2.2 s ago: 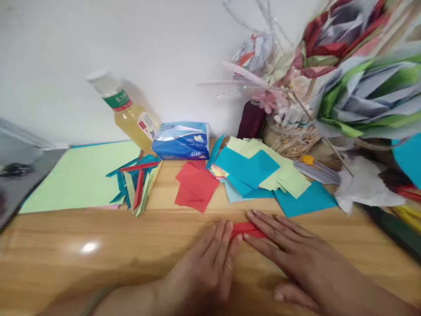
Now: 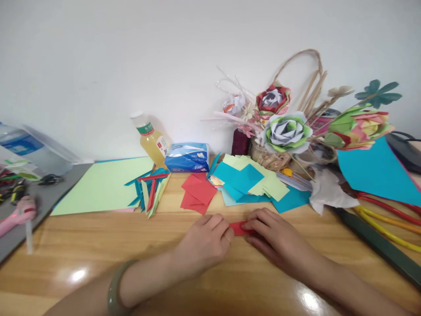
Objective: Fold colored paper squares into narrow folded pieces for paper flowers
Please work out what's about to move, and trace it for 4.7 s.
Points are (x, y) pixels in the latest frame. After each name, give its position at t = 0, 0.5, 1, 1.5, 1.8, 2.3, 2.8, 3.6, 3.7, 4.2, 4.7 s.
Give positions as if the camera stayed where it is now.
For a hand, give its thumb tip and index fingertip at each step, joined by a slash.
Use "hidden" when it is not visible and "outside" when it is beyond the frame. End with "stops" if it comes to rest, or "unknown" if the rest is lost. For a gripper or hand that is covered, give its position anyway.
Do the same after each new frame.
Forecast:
narrow folded red paper strip: (238, 228) (235, 226) (234, 226) (233, 228) (235, 227) (237, 227) (229, 223) (232, 228) (233, 228) (232, 229) (231, 224)
left hand: (229, 233)/(227, 234) (226, 223)/(227, 223) (223, 223)/(222, 225) (227, 228)/(228, 231) (225, 228)/(224, 235) (229, 230)/(231, 248) (227, 225)/(224, 234) (233, 233)/(233, 222) (235, 239)/(232, 216) (231, 229)/(231, 225) (231, 223)/(229, 231)
right hand: (247, 233)/(243, 232) (247, 223)/(245, 231) (249, 219)/(249, 223) (246, 222)/(248, 227) (242, 221)/(246, 227) (256, 215)/(241, 219) (243, 221)/(247, 229) (250, 229)/(234, 222) (253, 228)/(235, 221) (249, 231)/(229, 218) (251, 228)/(232, 216)

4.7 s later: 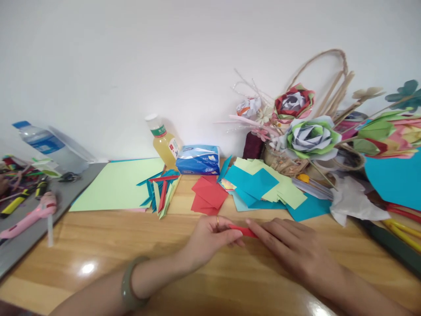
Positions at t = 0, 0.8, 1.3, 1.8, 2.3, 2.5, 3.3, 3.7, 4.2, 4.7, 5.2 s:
narrow folded red paper strip: (244, 232) (243, 238) (247, 241) (252, 245) (256, 249) (252, 250) (169, 218) (137, 205) stops
red paper sheet: (210, 191) (210, 191) (210, 191) (210, 191) (210, 191) (210, 191) (210, 191) (213, 192) (251, 223) (251, 240) (256, 241)
left hand: (246, 231)/(243, 238) (239, 232)/(244, 249) (244, 242)/(232, 257) (247, 260)/(234, 270) (246, 254)/(229, 252) (240, 253)/(226, 266) (155, 192)/(148, 178) (204, 191)/(213, 186) (241, 235)/(244, 229) (244, 248)/(243, 253) (232, 241)/(235, 242)
right hand: (268, 238)/(247, 224) (246, 238)/(254, 261) (245, 248)/(254, 267) (251, 257)/(258, 272) (263, 251)/(285, 269) (268, 256)/(282, 279) (265, 230)/(267, 245) (261, 236)/(265, 252) (266, 243)/(253, 231) (274, 248)/(266, 250) (275, 235)/(272, 233)

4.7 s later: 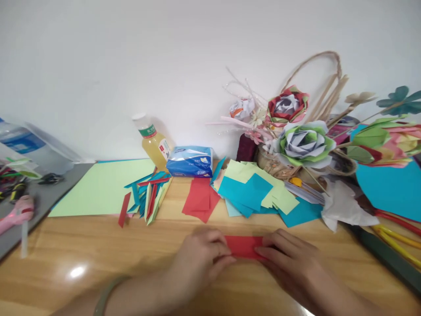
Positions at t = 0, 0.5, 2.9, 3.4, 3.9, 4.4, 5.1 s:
red paper sheet: (242, 247) (247, 247) (248, 248) (250, 250) (249, 247) (248, 244) (245, 248)
left hand: (234, 256)/(234, 261) (223, 247)/(226, 248) (218, 242)/(222, 248) (227, 249)/(230, 252) (233, 253)/(247, 248) (238, 274)/(242, 262) (215, 262)/(223, 249)
right hand: (265, 256)/(257, 257) (266, 242)/(263, 239) (270, 241)/(265, 238) (268, 243)/(269, 240) (270, 237)/(272, 244) (255, 305)/(245, 256) (258, 307)/(245, 255)

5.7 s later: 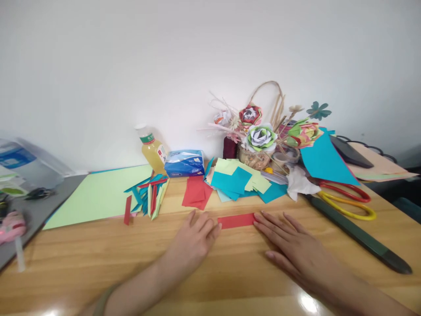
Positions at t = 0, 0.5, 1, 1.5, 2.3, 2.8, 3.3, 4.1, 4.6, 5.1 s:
red paper sheet: (236, 220) (241, 218) (237, 214) (254, 188) (243, 198) (247, 205) (238, 208) (237, 217) (234, 218) (233, 218)
left hand: (210, 235)/(219, 225) (234, 224)/(235, 226) (239, 207)/(242, 210) (220, 191)/(219, 198) (251, 196)/(241, 209) (245, 213)/(248, 213) unknown
right hand: (266, 252)/(252, 224) (248, 222)/(247, 230) (247, 203)/(249, 213) (265, 181)/(269, 194) (256, 205)/(248, 198) (258, 207)/(246, 202) (260, 210)/(244, 204) (238, 229)/(240, 234) (237, 224)/(239, 230) (236, 224)/(238, 228)

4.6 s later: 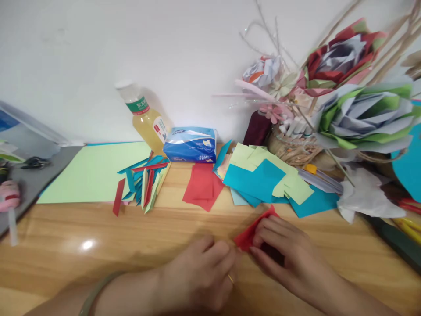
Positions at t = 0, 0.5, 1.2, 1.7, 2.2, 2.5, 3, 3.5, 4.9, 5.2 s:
red paper sheet: (251, 233) (249, 233) (249, 230) (253, 233) (249, 263) (255, 277) (257, 273) (257, 273) (257, 278) (258, 280)
left hand: (232, 276)/(226, 275) (236, 273)/(241, 259) (233, 263)/(243, 248) (231, 261)/(234, 252) (240, 247)/(233, 239) (243, 250)/(235, 241) (240, 240)/(235, 232) (240, 239)/(233, 233) (239, 245)/(236, 245) (239, 245)/(240, 245)
right hand: (255, 244)/(256, 252) (254, 243)/(255, 249) (254, 241)/(257, 250) (265, 245)/(260, 252) (261, 295)/(247, 297) (254, 242)/(255, 240) (261, 239)/(249, 233) (269, 253)/(248, 242) (265, 249)/(250, 250) (264, 245)/(242, 238)

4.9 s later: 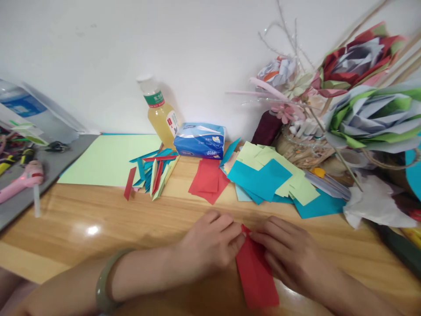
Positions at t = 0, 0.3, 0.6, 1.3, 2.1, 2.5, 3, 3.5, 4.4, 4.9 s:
red paper sheet: (256, 269) (257, 271) (258, 272) (256, 259) (252, 229) (248, 228) (245, 226) (244, 225) (246, 224) (250, 226)
left hand: (240, 238)/(238, 239) (241, 238)/(242, 238) (241, 240)/(241, 238) (236, 232)/(237, 230) (232, 246)/(232, 251) (229, 263)/(223, 265) (229, 268)/(227, 266) (230, 257)/(231, 255) (232, 263)/(229, 262) (227, 245)/(222, 247)
right hand: (266, 243)/(252, 243) (265, 239)/(244, 231) (260, 241)/(246, 237) (276, 244)/(258, 241) (254, 256)/(247, 259) (255, 249)/(251, 254) (254, 237)/(257, 249) (253, 237)/(257, 251) (263, 241)/(249, 245) (275, 276)/(243, 260)

